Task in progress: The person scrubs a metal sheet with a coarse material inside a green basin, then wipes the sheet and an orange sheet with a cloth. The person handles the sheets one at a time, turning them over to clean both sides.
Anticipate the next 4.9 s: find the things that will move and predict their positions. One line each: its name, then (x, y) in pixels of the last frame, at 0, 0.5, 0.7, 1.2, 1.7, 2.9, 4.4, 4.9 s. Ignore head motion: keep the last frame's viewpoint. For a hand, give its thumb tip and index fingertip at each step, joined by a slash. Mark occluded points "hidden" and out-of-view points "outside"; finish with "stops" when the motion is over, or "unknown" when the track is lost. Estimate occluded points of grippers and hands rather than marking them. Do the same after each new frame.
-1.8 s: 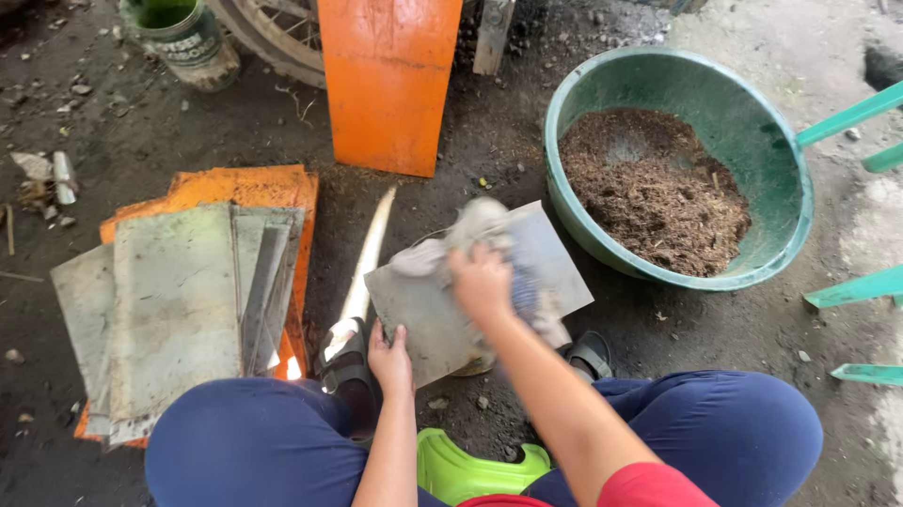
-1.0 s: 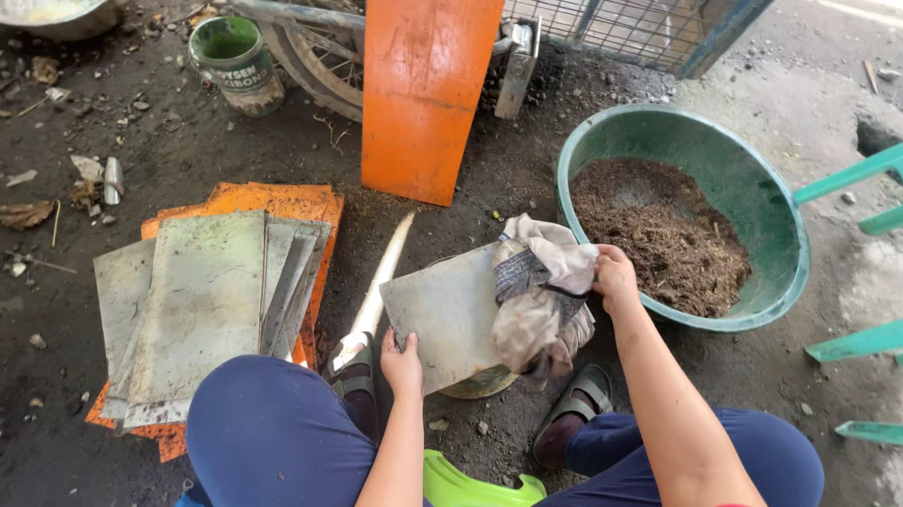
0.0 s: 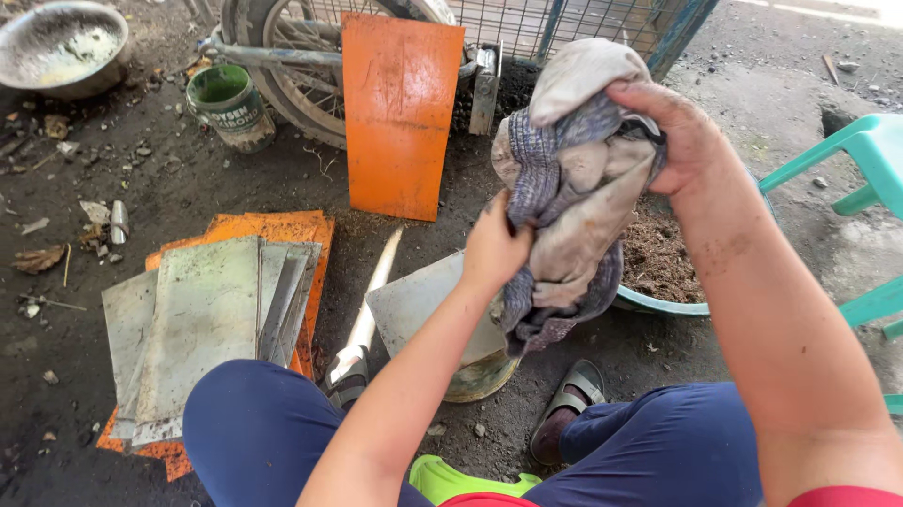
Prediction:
gray rectangular metal sheet: (454, 304) (454, 304) (454, 304) (454, 304) (454, 304) (454, 304) (487, 323) (479, 316)
beige and blue-gray cloth: (571, 190) (523, 116) (485, 159) (450, 169) (473, 216) (523, 257) (521, 315) (429, 344)
left hand: (520, 224)/(500, 189) (394, 53)/outside (387, 93)/(394, 31) (428, 38)/(459, 55) (377, 261)/(356, 247) (381, 262)/(357, 252) (412, 365)/(402, 355) (397, 356)/(393, 350)
right hand: (614, 90)/(586, 77) (748, 86)/(750, 53) (677, 155)/(662, 133) (496, 236)/(511, 164) (529, 158)/(506, 155) (521, 251)/(541, 220) (531, 320)/(538, 313) (448, 374)/(452, 345)

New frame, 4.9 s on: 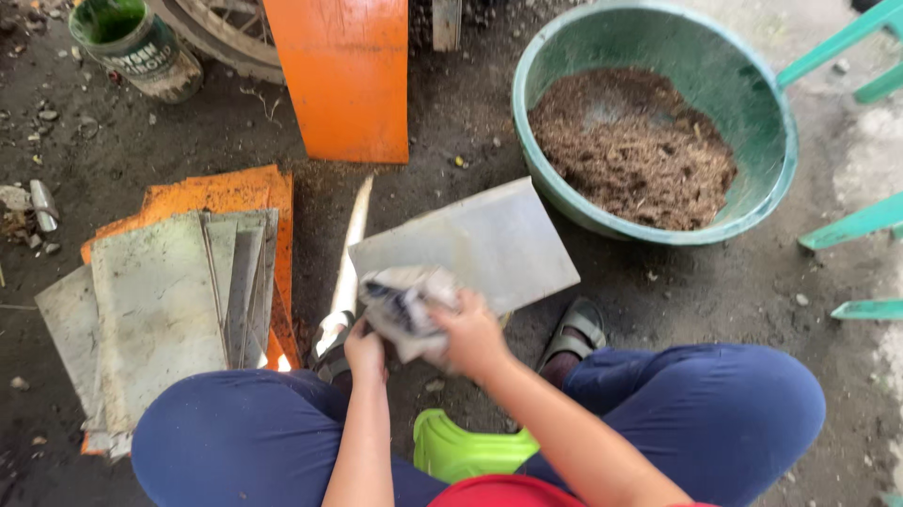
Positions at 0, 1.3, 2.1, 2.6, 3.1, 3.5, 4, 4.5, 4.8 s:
beige and blue-gray cloth: (412, 307) (460, 275) (554, 167) (570, 206) (446, 236) (484, 141) (352, 193) (294, 112) (370, 187)
left hand: (382, 316)/(378, 308) (408, 327)/(403, 314) (388, 270)/(349, 257) (393, 263)/(358, 247) (418, 203)/(451, 194) (296, 180)/(346, 160) (146, 174)/(188, 94) (260, 175)/(244, 109) (340, 231)/(324, 228)
right hand: (437, 336)/(437, 305) (483, 271)/(439, 269) (551, 205)/(554, 168) (569, 223)/(578, 197) (504, 254)/(502, 229) (475, 191)/(492, 158) (358, 177)/(359, 140) (356, 173)/(335, 145) (394, 226)/(372, 207)

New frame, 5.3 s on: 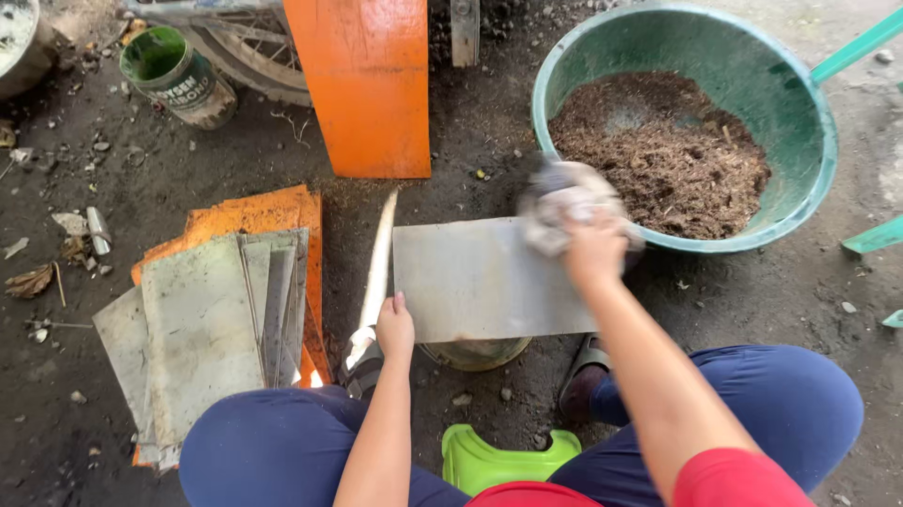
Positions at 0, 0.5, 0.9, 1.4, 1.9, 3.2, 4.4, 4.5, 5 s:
gray rectangular metal sheet: (497, 279) (502, 275) (496, 278) (514, 245) (437, 226) (400, 257) (471, 273) stops
beige and blue-gray cloth: (571, 208) (429, 303) (666, 251) (648, 98) (483, 132) (570, 206) (435, 288) (437, 279) (591, 195)
left hand: (399, 289)/(402, 303) (403, 291)/(390, 289) (400, 270)/(393, 272) (385, 203)/(381, 194) (319, 209)/(313, 198) (231, 205)/(283, 187) (387, 318)/(376, 304) stops
right hand: (566, 243)/(566, 209) (441, 337)/(427, 315) (659, 246)/(674, 220) (644, 130)/(686, 74) (506, 175)/(508, 133) (581, 218)/(598, 179) (419, 337)/(410, 295) (433, 319)/(426, 283) (577, 191)/(582, 165)

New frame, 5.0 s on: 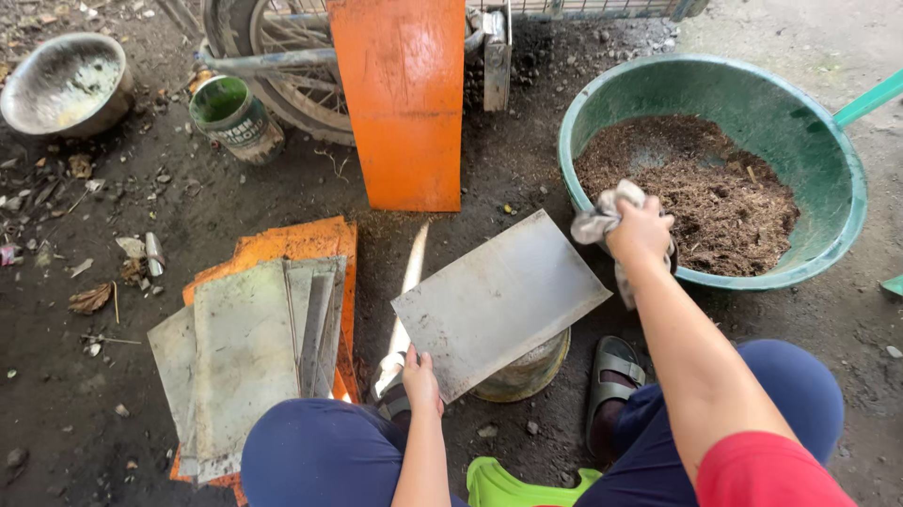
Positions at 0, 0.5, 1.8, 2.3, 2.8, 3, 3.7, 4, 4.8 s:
gray rectangular metal sheet: (501, 306) (495, 306) (501, 313) (486, 313) (487, 270) (452, 227) (448, 334) (459, 330) (456, 331)
beige and blue-gray cloth: (618, 232) (464, 271) (654, 264) (647, 224) (692, 190) (689, 192) (469, 275) (540, 223) (566, 262)
left hand: (424, 342)/(409, 331) (416, 340)/(412, 338) (430, 323)/(414, 323) (561, 302)/(591, 275) (500, 207)/(494, 185) (396, 185)/(375, 171) (362, 323)/(355, 327) (372, 319)/(364, 329) (376, 333)/(373, 343)
right hand: (605, 228)/(609, 204) (469, 294)/(446, 287) (652, 266)/(665, 243) (647, 241)/(672, 202) (682, 213)/(723, 177) (676, 217)/(712, 182) (477, 315)/(470, 295) (531, 239)/(527, 226) (560, 304)/(561, 276)

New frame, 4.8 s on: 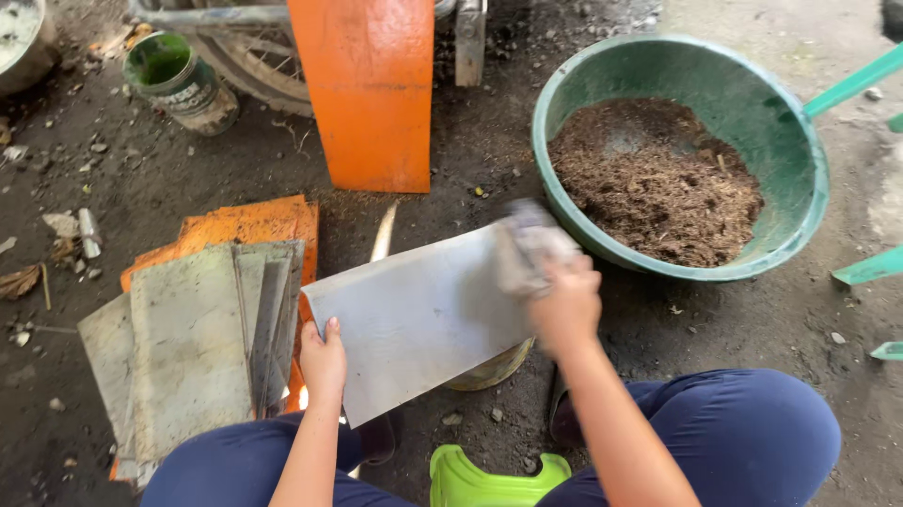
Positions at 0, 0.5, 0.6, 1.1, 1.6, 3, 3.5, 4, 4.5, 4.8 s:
gray rectangular metal sheet: (420, 318) (431, 312) (436, 310) (449, 313) (472, 304) (453, 284) (423, 282) (392, 284) (485, 182) (475, 210)
beige and blue-gray cloth: (533, 251) (525, 284) (567, 266) (483, 256) (479, 297) (399, 179) (597, 181) (537, 280) (608, 199) (601, 214)
left hand: (336, 322)/(332, 332) (347, 325)/(350, 334) (352, 322)/(355, 326) (332, 344)/(353, 332) (369, 331)/(378, 322) (373, 246)/(362, 238) (318, 267)/(308, 254) (270, 281)/(262, 267) (350, 275)/(348, 260) (373, 291)/(379, 272)
right hand: (526, 294)/(529, 266) (538, 323)/(524, 293) (573, 308)/(571, 281) (468, 293)/(461, 268) (500, 338)/(479, 311) (475, 236)/(472, 192) (609, 202)/(630, 177) (548, 266)/(545, 249) (611, 206)/(607, 173) (589, 236)/(594, 166)

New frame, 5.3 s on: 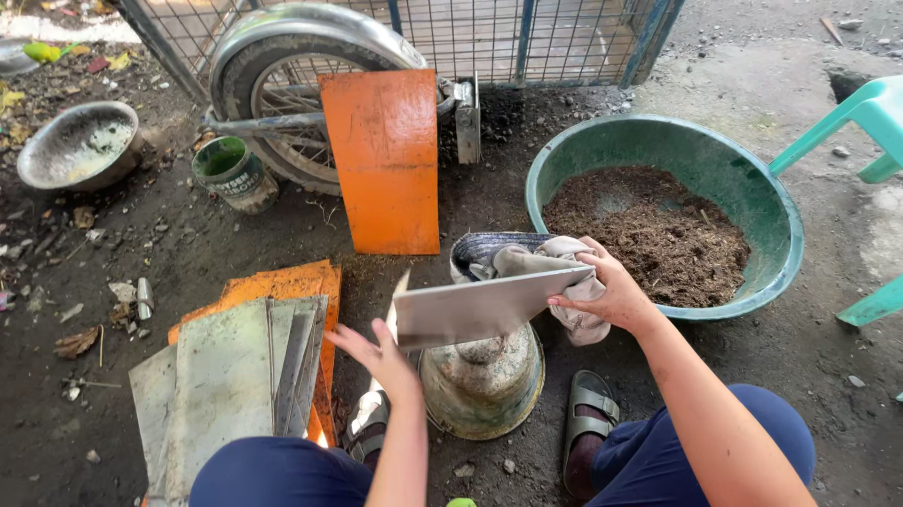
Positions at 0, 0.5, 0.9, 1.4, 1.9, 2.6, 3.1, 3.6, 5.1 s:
gray rectangular metal sheet: (487, 307) (442, 292) (455, 290) (424, 271) (390, 316) (367, 332) (387, 332) (251, 275) (578, 207)
beige and blue-gray cloth: (543, 275) (541, 255) (521, 244) (564, 245) (476, 310) (431, 293) (488, 338) (480, 322) (486, 328)
left hand: (380, 322)/(339, 322) (465, 251)/(455, 247) (479, 257)/(465, 256) (390, 219)/(380, 222) (328, 265)/(317, 269) (306, 287)/(299, 299) (322, 290)/(314, 297) (120, 303)/(120, 327) (399, 273)/(381, 244)
right hand: (549, 306)/(551, 264) (528, 253)/(550, 215) (529, 263)/(543, 237) (561, 251)/(581, 234) (462, 324)/(456, 303) (419, 331)/(418, 310) (480, 349)/(483, 328) (465, 368)/(454, 332) (682, 220)/(658, 220)

